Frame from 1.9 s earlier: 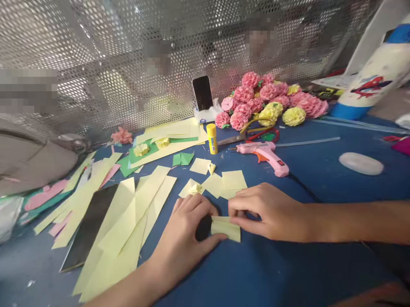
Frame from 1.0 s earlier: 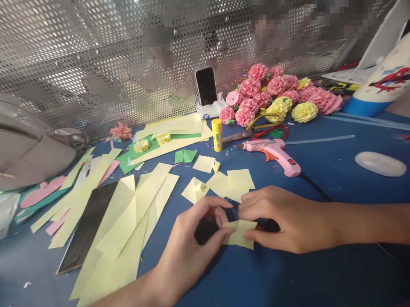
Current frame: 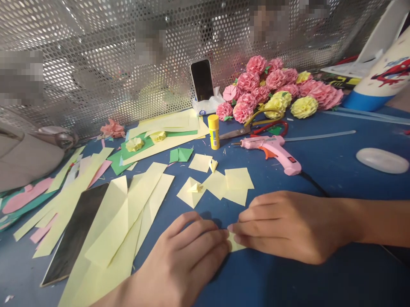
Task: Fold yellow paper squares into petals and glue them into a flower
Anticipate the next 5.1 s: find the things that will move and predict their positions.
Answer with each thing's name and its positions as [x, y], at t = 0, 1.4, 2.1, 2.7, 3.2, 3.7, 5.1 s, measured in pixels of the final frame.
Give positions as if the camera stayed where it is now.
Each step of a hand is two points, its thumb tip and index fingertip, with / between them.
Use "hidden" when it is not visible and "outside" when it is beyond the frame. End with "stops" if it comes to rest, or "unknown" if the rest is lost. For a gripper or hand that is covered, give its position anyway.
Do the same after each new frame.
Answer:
small yellow paper square: [235, 242] [236, 241] [230, 230] [236, 238] [236, 241] [239, 245] [240, 245]
left hand: [216, 258]/[233, 249] [227, 251]/[233, 229] [211, 230]/[228, 248] [231, 235]/[230, 212] [223, 238]/[226, 229] [224, 229]/[230, 238] [219, 240]/[233, 245]
right hand: [259, 246]/[244, 242] [266, 233]/[264, 243] [242, 228]/[250, 235] [239, 230]/[232, 219] [240, 237]/[228, 214] [242, 234]/[243, 234] [251, 233]/[239, 233]

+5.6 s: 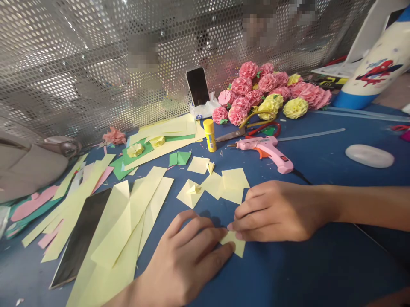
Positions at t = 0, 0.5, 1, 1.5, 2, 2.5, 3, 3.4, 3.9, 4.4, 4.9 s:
small yellow paper square: [234, 242] [235, 242] [231, 244] [232, 247] [234, 241] [227, 235] [232, 240] [229, 227] [228, 235] stops
left hand: [221, 248]/[236, 246] [224, 250]/[237, 247] [209, 255]/[239, 250] [208, 259]/[236, 256] [209, 256]/[238, 251] [227, 242]/[217, 226] [229, 226]/[227, 220] [219, 222]/[213, 210] [215, 225]/[225, 232] [213, 237]/[228, 238] [221, 244]/[235, 241]
right hand: [251, 239]/[242, 237] [252, 239]/[243, 237] [253, 263]/[231, 239] [234, 268]/[216, 242] [265, 249]/[248, 226] [234, 230]/[242, 230] [246, 240]/[257, 245] [241, 230]/[267, 237] [234, 219]/[230, 222] [243, 234]/[233, 234] [242, 236]/[235, 235]

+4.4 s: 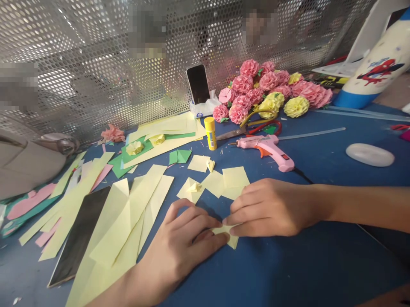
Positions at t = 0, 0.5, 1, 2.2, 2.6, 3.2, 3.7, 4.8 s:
small yellow paper square: [228, 235] [229, 234] [227, 236] [226, 228] [227, 220] [230, 228] stops
left hand: [214, 235]/[229, 236] [222, 242]/[236, 239] [213, 245]/[235, 242] [209, 249]/[232, 238] [215, 245]/[230, 233] [221, 279]/[235, 250] [214, 244]/[226, 233] [226, 269]/[238, 250]
right hand: [244, 232]/[234, 232] [244, 234]/[236, 233] [244, 253]/[222, 230] [233, 216]/[239, 219] [233, 229]/[243, 224] [233, 241]/[236, 224] [237, 252]/[237, 227] [235, 217]/[239, 222]

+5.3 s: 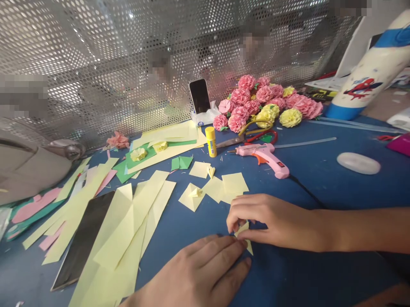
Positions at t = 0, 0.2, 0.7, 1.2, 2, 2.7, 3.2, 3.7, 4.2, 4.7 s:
small yellow paper square: [244, 237] [246, 243] [245, 241] [242, 237] [242, 236] [242, 235] [243, 236] [238, 226] stops
left hand: [237, 290]/[248, 261] [235, 279]/[246, 259] [231, 267]/[241, 246] [220, 260]/[240, 245] [217, 257]/[238, 239] [221, 258]/[237, 241] [223, 253]/[236, 242] [223, 260]/[240, 242] [218, 259]/[236, 239] [222, 257]/[239, 237]
right hand: [237, 236]/[236, 237] [239, 241]/[236, 245] [237, 235]/[239, 240] [247, 227]/[248, 236] [247, 228]/[256, 236] [248, 228]/[260, 236] [253, 254]/[261, 245] [244, 229]/[246, 227] [243, 228]/[243, 228] [233, 226]/[241, 225]

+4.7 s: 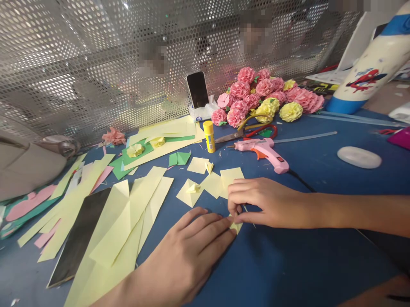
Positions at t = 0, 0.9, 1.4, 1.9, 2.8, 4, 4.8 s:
small yellow paper square: [235, 224] [235, 224] [236, 222] [236, 223] [236, 221] [242, 228] [246, 232]
left hand: [221, 253]/[238, 233] [223, 258]/[240, 237] [221, 254]/[240, 233] [223, 256]/[240, 235] [223, 257]/[243, 236] [213, 253]/[240, 236] [225, 260]/[240, 238]
right hand: [231, 221]/[239, 220] [235, 215]/[240, 218] [237, 215]/[236, 216] [233, 216]/[240, 216] [251, 230]/[239, 230] [253, 238]/[259, 233] [240, 226]/[245, 224]

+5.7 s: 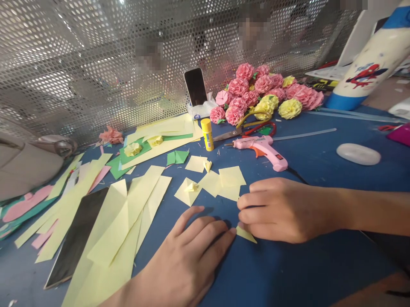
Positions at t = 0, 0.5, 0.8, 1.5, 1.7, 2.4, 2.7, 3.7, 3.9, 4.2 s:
small yellow paper square: [244, 233] [244, 231] [245, 232] [238, 223] [237, 223] [238, 224] [238, 225] [238, 223] [237, 219] [236, 220]
left hand: [220, 256]/[236, 236] [224, 258]/[237, 236] [225, 257]/[240, 231] [224, 262]/[242, 233] [223, 260]/[242, 233] [224, 265]/[243, 235] [222, 266]/[241, 239] [223, 260]/[242, 232] [225, 260]/[242, 234] [227, 259]/[241, 233]
right hand: [249, 225]/[263, 229] [257, 232]/[273, 239] [250, 254]/[258, 230] [239, 218]/[247, 219] [239, 217]/[246, 219] [236, 215]/[242, 219] [236, 216]/[241, 220] [237, 211]/[239, 216] [250, 226]/[246, 229] [254, 220]/[255, 226]

